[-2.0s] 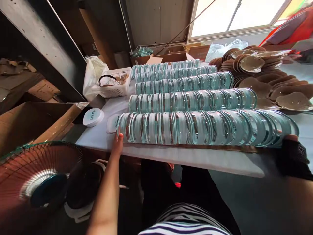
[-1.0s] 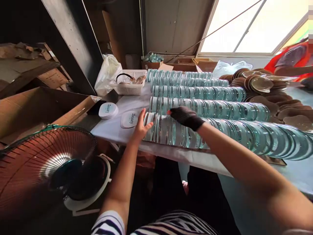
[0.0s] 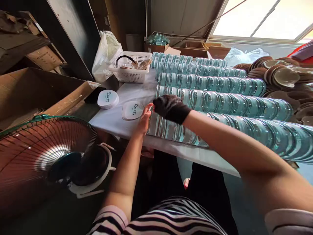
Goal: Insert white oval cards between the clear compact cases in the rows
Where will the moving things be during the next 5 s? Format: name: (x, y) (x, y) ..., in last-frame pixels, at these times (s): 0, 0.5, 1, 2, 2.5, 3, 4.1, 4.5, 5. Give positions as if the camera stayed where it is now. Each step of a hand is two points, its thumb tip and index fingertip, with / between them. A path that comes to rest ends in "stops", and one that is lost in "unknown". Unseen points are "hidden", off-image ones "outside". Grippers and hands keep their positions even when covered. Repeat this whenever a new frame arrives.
left hand: (150, 110)/(153, 104) (163, 117)/(163, 106) (168, 123)/(169, 115) (168, 120)/(171, 113) (184, 128)/(186, 117) (182, 127)/(185, 117) (199, 133)/(203, 123) (212, 134)/(216, 121) (216, 135)/(218, 123)
right hand: (155, 109)/(157, 109) (172, 119)/(173, 120) unknown

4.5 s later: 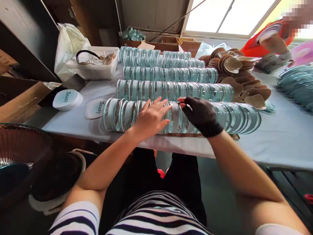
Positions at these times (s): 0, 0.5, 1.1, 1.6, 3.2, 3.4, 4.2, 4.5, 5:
long row of clear compact cases: (180, 117) (180, 117) (180, 117) (180, 117) (165, 120) stops
left hand: (167, 121)/(170, 108) (171, 121)/(173, 109) (173, 121)/(176, 107) (186, 122)/(186, 107) unknown
right hand: (178, 109)/(174, 106) (173, 102)/(167, 103) (185, 128)/(181, 126) (184, 103)/(176, 103) (255, 125)/(232, 119) (260, 114)/(258, 105) unknown

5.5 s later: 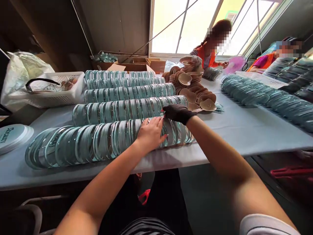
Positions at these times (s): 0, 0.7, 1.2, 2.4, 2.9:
left hand: (166, 134)/(163, 119) (166, 134)/(164, 120) (177, 133)/(174, 118) (191, 132)/(186, 116) (193, 133)/(185, 117)
right hand: (166, 115)/(162, 111) (172, 136)/(170, 137) (177, 115)/(173, 111) (185, 110)/(189, 112) (189, 116)/(188, 116)

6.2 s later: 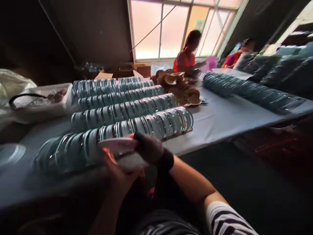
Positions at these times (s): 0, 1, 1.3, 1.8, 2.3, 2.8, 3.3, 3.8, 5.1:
stack of white oval cards: (118, 145) (139, 159) (146, 172) (154, 157) (160, 159) (152, 142) (179, 91) (179, 97) (174, 100)
white oval card: hidden hidden hidden hidden hidden hidden (210, 120) (192, 122) hidden
left hand: (135, 153)/(112, 139) (130, 163)/(131, 159) (140, 166)/(141, 161) (149, 166)/(150, 164) (154, 162)/(153, 154) (152, 150)/(151, 149) (174, 97)/(171, 92) (178, 99)/(175, 95) (175, 102)/(172, 100)
right hand: (132, 148)/(125, 140) (148, 146)/(146, 149) (154, 151)/(152, 154) (163, 154)/(157, 153) (167, 145)/(159, 142) (164, 151)/(163, 145) (219, 123)/(221, 129) (194, 118)/(197, 118) (206, 104)/(209, 100)

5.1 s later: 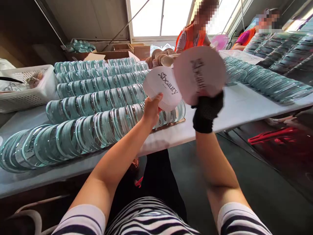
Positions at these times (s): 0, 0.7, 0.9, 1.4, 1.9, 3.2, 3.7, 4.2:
stack of white oval cards: (162, 87) (156, 87) (155, 85) (155, 86) (158, 83) (141, 87) (142, 87) (142, 85)
white oval card: (200, 75) (173, 115) (170, 110) hidden hidden hidden hidden hidden
left hand: (162, 91)/(160, 88) (155, 88)/(150, 83) (153, 88)/(150, 83) (153, 88)/(149, 84) (158, 89)/(155, 84) (140, 90)/(134, 86) (141, 91)/(136, 87) (143, 89)/(141, 87)
right hand: (199, 94)/(204, 88) (181, 109)/(184, 109) (174, 104)/(176, 104) (169, 117)/(168, 118) unknown

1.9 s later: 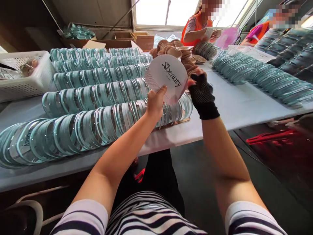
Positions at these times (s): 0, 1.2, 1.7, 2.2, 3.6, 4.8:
stack of white oval cards: (166, 79) (147, 83) (148, 83) (148, 80) (129, 86) (103, 79)
left hand: (165, 86)/(163, 80) (146, 86)/(139, 81) (146, 87)/(142, 82) (149, 86)/(147, 83) (127, 88)/(122, 83) (106, 88)/(102, 80)

